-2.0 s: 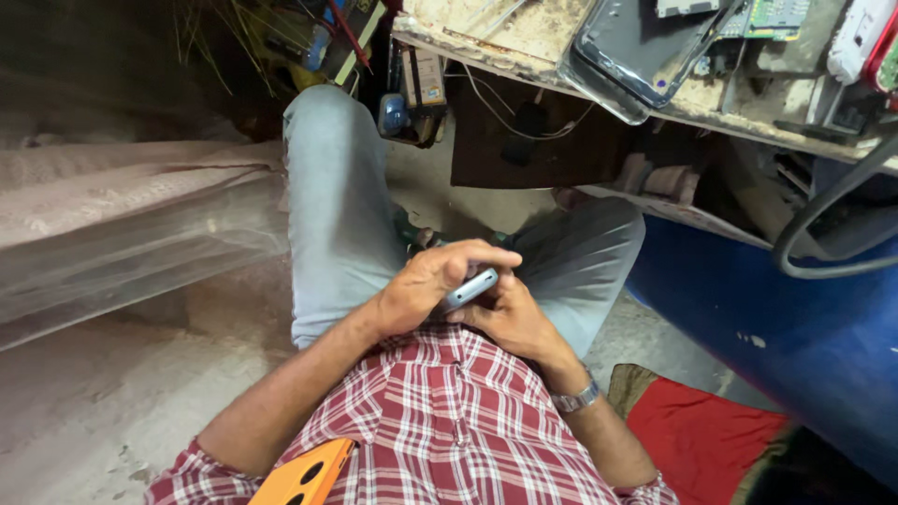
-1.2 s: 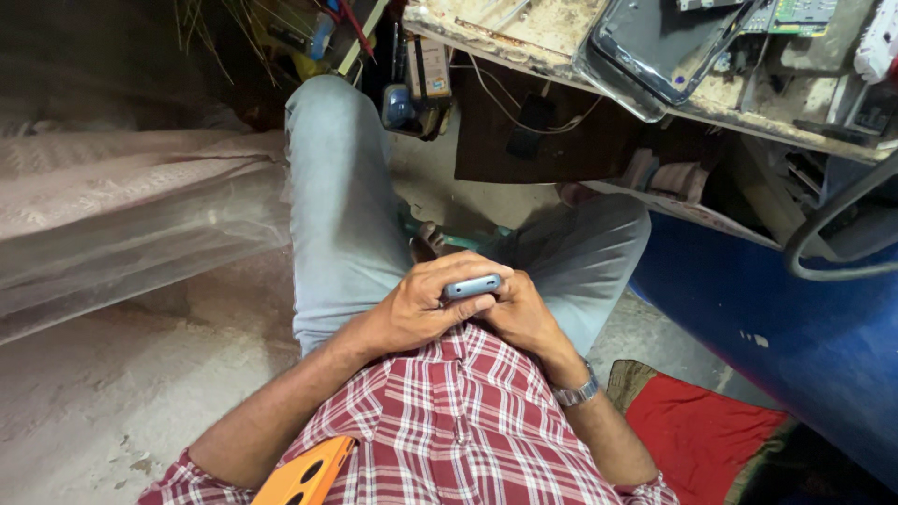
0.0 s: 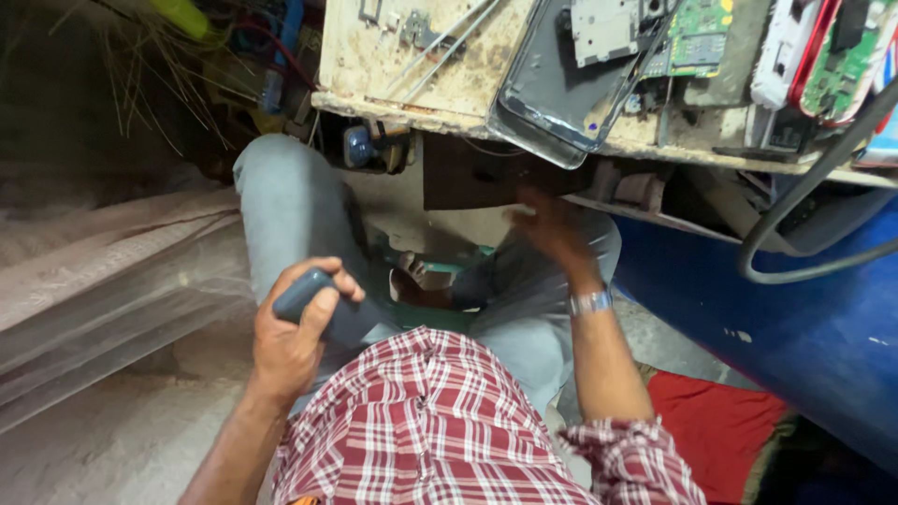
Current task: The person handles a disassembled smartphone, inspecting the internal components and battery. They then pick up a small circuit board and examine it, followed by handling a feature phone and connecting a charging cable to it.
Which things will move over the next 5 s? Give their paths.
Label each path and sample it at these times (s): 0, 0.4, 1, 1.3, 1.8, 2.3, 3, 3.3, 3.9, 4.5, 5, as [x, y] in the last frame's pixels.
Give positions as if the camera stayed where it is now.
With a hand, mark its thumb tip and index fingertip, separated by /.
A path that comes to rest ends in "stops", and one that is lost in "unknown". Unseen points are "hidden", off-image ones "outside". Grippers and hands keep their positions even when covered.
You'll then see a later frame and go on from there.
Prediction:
blue feature phone: [302, 295] [386, 381] [345, 364] [328, 357] [303, 347] [354, 366] [323, 306] [319, 300] [342, 290] [332, 286] [324, 301]
white charging cable: [491, 150] [491, 150] [485, 153] [481, 155] [476, 157] [406, 297] [495, 143] hidden hidden hidden hidden
left hand: [337, 295]/[338, 267] [399, 401]/[424, 377] [477, 379]/[501, 380] [457, 383]/[489, 379] [358, 353]/[360, 320] [389, 356]/[384, 328] [353, 292]/[348, 272] [351, 290]/[346, 270] [369, 282]/[365, 262] [359, 279]/[353, 261] [353, 291]/[347, 271]
right hand: [504, 215]/[517, 187] [505, 141]/[520, 127] [513, 113]/[530, 106] [519, 107]/[535, 102] [551, 112]/[552, 105] [485, 283]/[467, 268] [540, 124]/[541, 124] [538, 123]/[540, 124] [511, 137]/[515, 136] [502, 132]/[507, 129] [522, 129]/[528, 126]

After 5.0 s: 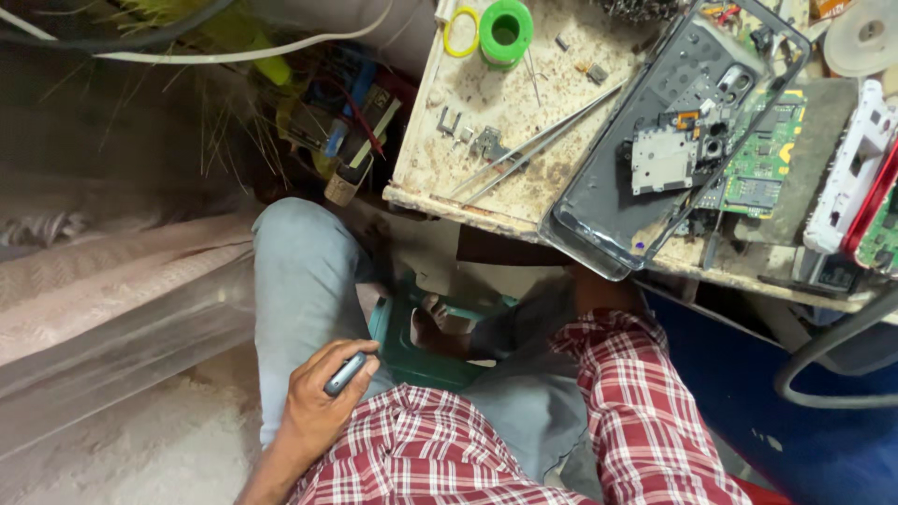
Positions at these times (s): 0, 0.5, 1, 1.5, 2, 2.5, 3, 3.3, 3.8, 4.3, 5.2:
blue feature phone: [345, 373] [354, 362] [354, 360] [355, 364] [356, 377] [352, 421] [375, 455] [375, 457] [369, 470] [376, 449] [385, 463]
white charging cable: hidden hidden hidden hidden [505, 205] [509, 299] [399, 380] [425, 412] [458, 453] [460, 434] [424, 420]
left hand: [374, 365]/[370, 344] [382, 356]/[380, 337] [382, 354]/[378, 333] [385, 358]/[382, 335] [389, 371]/[387, 341] [387, 415]/[384, 390] [413, 450]/[409, 430] [407, 450]/[410, 433] [401, 461]/[403, 447] [392, 445]/[399, 426] [409, 467]/[415, 441]
right hand: [555, 194]/[562, 191] [553, 195]/[560, 191] [551, 207]/[558, 202] [548, 204]/[556, 197] [540, 205]/[549, 196] [578, 323]/[588, 301] [468, 458]/[465, 439] [429, 475]/[437, 463] [420, 488]/outside [431, 486]/[403, 492] [421, 481]/[422, 487]

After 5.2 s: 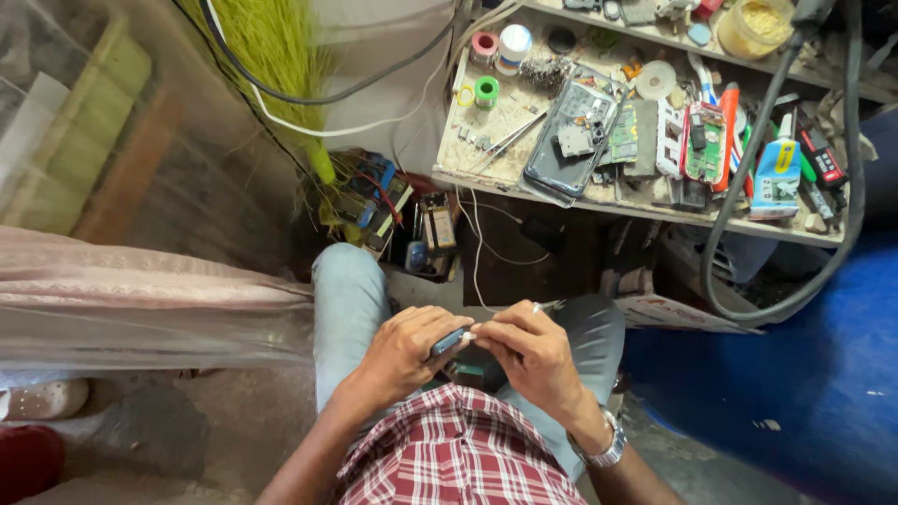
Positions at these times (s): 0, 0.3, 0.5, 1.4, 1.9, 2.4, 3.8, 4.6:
blue feature phone: [448, 342] [444, 337] [445, 338] [447, 341] [448, 340] [457, 340] [463, 350] [466, 346]
white charging cable: [476, 276] [488, 278] [484, 279] [483, 280] [487, 270] [472, 273] [535, 265] [536, 259]
left hand: [465, 343]/[468, 320] [463, 340]/[468, 314] [465, 343]/[471, 314] [451, 347]/[464, 317] [448, 345]/[461, 316] [450, 362]/[470, 294] [467, 377]/[464, 314] [468, 373]/[463, 311]
right hand: [476, 339]/[478, 326] [495, 333]/[492, 324] [490, 331]/[486, 322] [486, 341]/[472, 327] [476, 344]/[473, 327] [482, 335]/[484, 319] [491, 321]/[484, 316] [494, 317]/[486, 309]

